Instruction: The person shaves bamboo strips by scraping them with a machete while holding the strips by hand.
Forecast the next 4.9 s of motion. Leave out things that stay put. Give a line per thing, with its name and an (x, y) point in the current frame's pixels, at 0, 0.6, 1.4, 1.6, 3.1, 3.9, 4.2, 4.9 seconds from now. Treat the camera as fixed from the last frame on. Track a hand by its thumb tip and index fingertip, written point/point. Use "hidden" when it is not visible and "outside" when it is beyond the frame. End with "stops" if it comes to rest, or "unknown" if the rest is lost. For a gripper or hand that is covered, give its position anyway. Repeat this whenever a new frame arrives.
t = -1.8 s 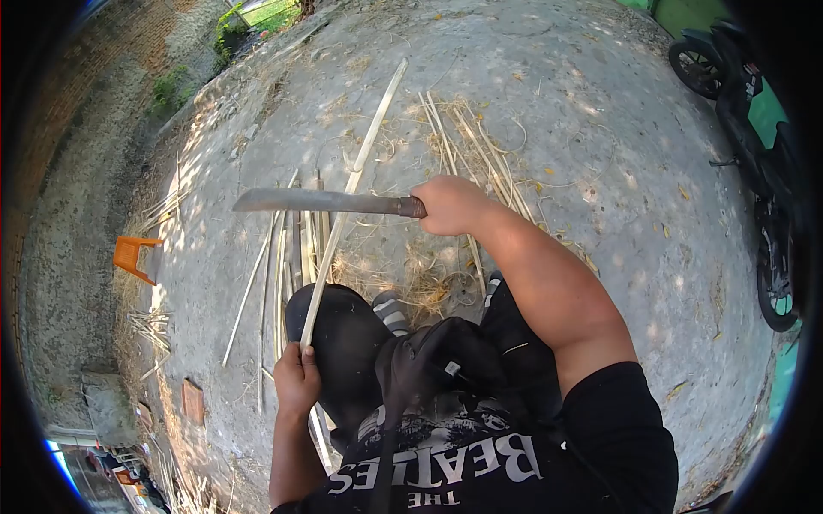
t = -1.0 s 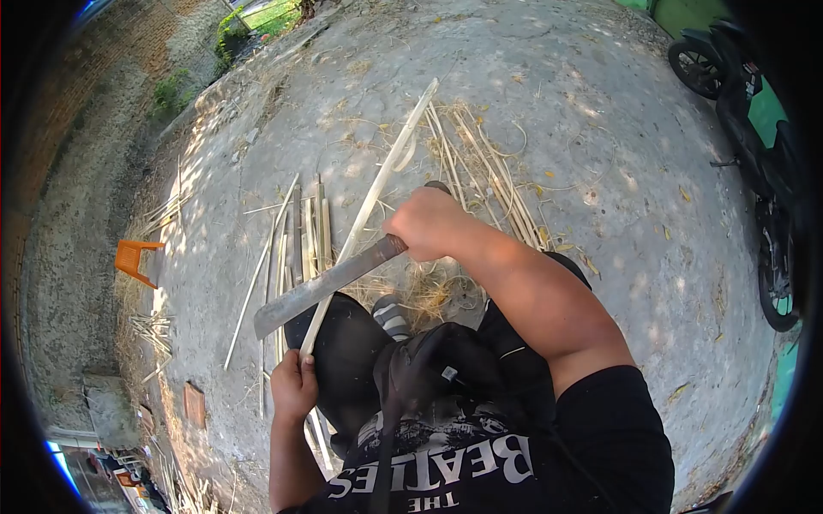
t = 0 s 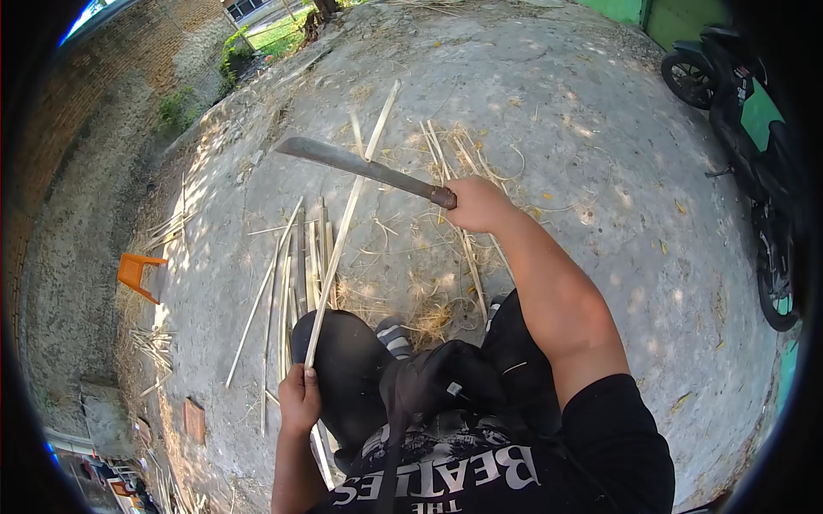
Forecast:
machete with dark handle: (378, 172) (377, 172) (376, 197) (352, 268) (372, 221) (414, 127) (363, 257) (339, 299)
long pale bamboo strip: (347, 216) (351, 232) (353, 260) (352, 247) (342, 261) (361, 261) (343, 256) (353, 264)
left hand: (310, 367)/(311, 379) (297, 385)/(301, 401) (294, 402)/(297, 412) (301, 389)/(306, 401) (254, 402)/(262, 424) (317, 409)/(308, 415) (326, 415)/(324, 427) (306, 404)/(318, 433)
right hand: (456, 214)/(454, 208) (456, 209)/(455, 203) (456, 223)/(453, 219) (432, 254)/(425, 252) (461, 220)/(458, 213) (478, 187)/(486, 186) (445, 244)/(441, 239) (418, 285)/(414, 278)

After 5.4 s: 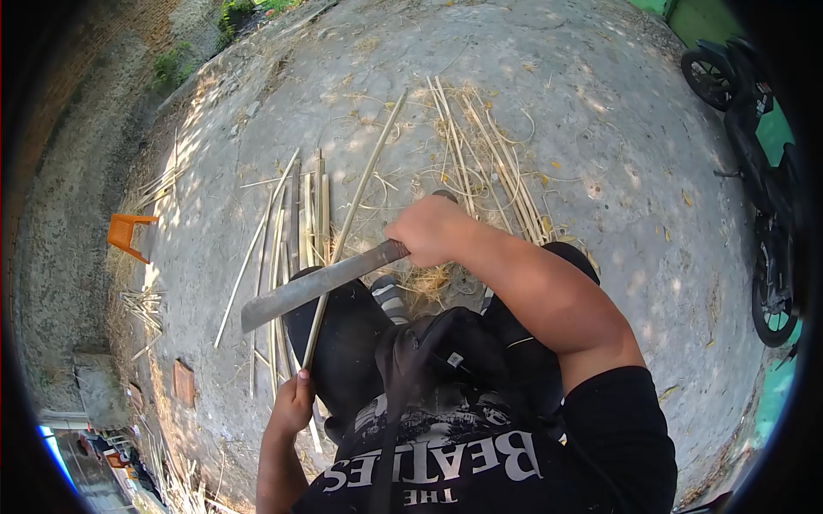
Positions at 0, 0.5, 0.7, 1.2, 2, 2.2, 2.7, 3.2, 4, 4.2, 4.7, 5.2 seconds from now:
machete with dark handle: (342, 272) (359, 198) (343, 255) (345, 267) (387, 131) (367, 172) (393, 126) (348, 191) (392, 127) (354, 220) (394, 129) (423, 99)
right hand: (420, 247)/(413, 240) (440, 215)/(438, 209) (429, 233)/(421, 229) (423, 240)/(416, 235) (450, 187)/(445, 182) (445, 201)/(444, 197) (455, 181)/(452, 177) (438, 210)/(431, 206) (457, 179)/(456, 175) (442, 216)/(435, 211) (466, 177)/(464, 173) (473, 164)/(476, 160)

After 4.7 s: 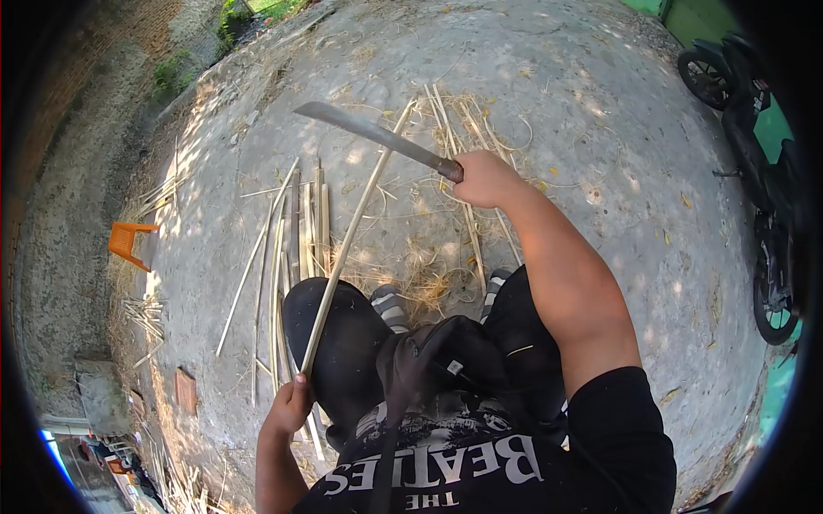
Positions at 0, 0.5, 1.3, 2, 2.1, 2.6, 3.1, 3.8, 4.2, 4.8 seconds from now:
machete with dark handle: (391, 140) (419, 109) (368, 181) (335, 259) (340, 282) (374, 170) (354, 197) (359, 206) (354, 199) (337, 255)
long pale bamboo strip: (352, 227) (349, 233) (347, 225) (336, 222) (339, 224) (345, 224) (340, 226) (354, 229) (340, 229) (336, 226)
right hand: (463, 187)/(461, 183) (470, 173)/(473, 170) (445, 214)/(441, 208) (425, 254)/(415, 251) (422, 256)/(412, 253) (447, 211)/(447, 207) (439, 223)/(432, 219) (441, 228)/(438, 221) (440, 223)/(435, 219) (426, 249)/(417, 247)

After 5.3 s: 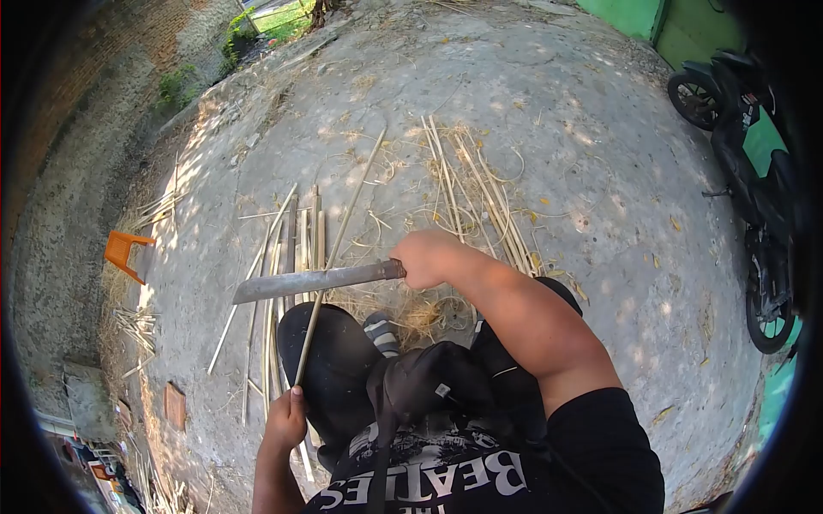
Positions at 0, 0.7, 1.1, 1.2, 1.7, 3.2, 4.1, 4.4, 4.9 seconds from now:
machete with dark handle: (333, 278) (348, 233) (332, 265) (335, 307) (341, 257) (350, 285) (350, 223) (343, 283) (350, 290)
long pale bamboo strip: (334, 249) (334, 250) (337, 245) (342, 248) (348, 248) (346, 248) (328, 248) (346, 251) (351, 261)
left hand: (295, 387)/(302, 410) (296, 386)/(303, 410) (296, 386)/(303, 411) (296, 387)/(302, 411) (295, 386)/(302, 411) (289, 384)/(298, 414) (287, 383)/(303, 416) (293, 403)/(313, 429) (297, 400)/(310, 425)
right hand: (418, 278)/(411, 272) (424, 253)/(419, 242) (409, 271)/(405, 261) (405, 283)/(398, 276) (418, 264)/(418, 258) (426, 266)/(420, 262) (432, 245)/(427, 240) (426, 267)/(419, 260) (431, 268)/(424, 265)

